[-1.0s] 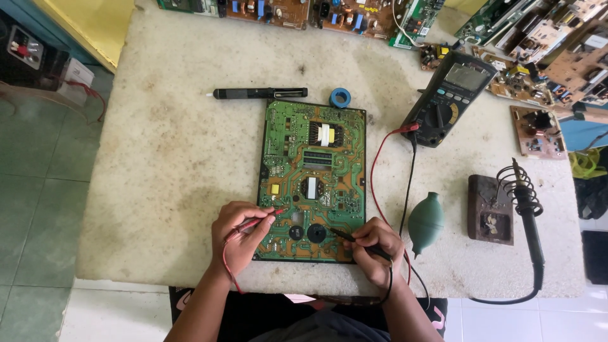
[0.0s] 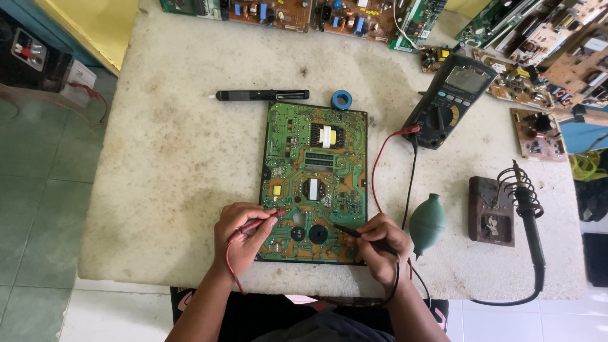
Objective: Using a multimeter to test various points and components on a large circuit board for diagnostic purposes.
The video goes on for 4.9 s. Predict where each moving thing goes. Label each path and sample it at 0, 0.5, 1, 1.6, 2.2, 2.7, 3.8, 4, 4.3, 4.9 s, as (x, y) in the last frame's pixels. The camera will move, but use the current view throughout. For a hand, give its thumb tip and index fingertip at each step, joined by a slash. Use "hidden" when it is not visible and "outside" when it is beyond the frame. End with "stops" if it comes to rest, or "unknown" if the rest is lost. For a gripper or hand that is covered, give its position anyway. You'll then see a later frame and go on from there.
red multimeter probe: (260, 221) (261, 220) (261, 221) (261, 220) (261, 221) (261, 221) (261, 221) (261, 221) (261, 220) (255, 205)
black multimeter probe: (365, 237) (353, 225) (348, 226) (347, 226) (348, 226) (347, 226) (347, 225) (347, 225) (353, 224) (366, 190)
left hand: (276, 218)/(270, 219) (279, 219)/(270, 218) (278, 218)/(271, 218) (277, 219)/(270, 219) (277, 219)/(270, 219) (277, 218)/(271, 218) (277, 218)/(270, 219) (277, 219)/(270, 219) (275, 218)/(269, 217) (270, 206)/(264, 202)
right hand: (362, 236)/(368, 247) (344, 226)/(350, 229) (340, 226)/(346, 228) (340, 227)/(346, 230) (341, 226)/(346, 229) (341, 226)/(346, 228) (340, 225)/(346, 227) (341, 226)/(345, 228) (347, 223)/(352, 225) (353, 187)/(364, 190)

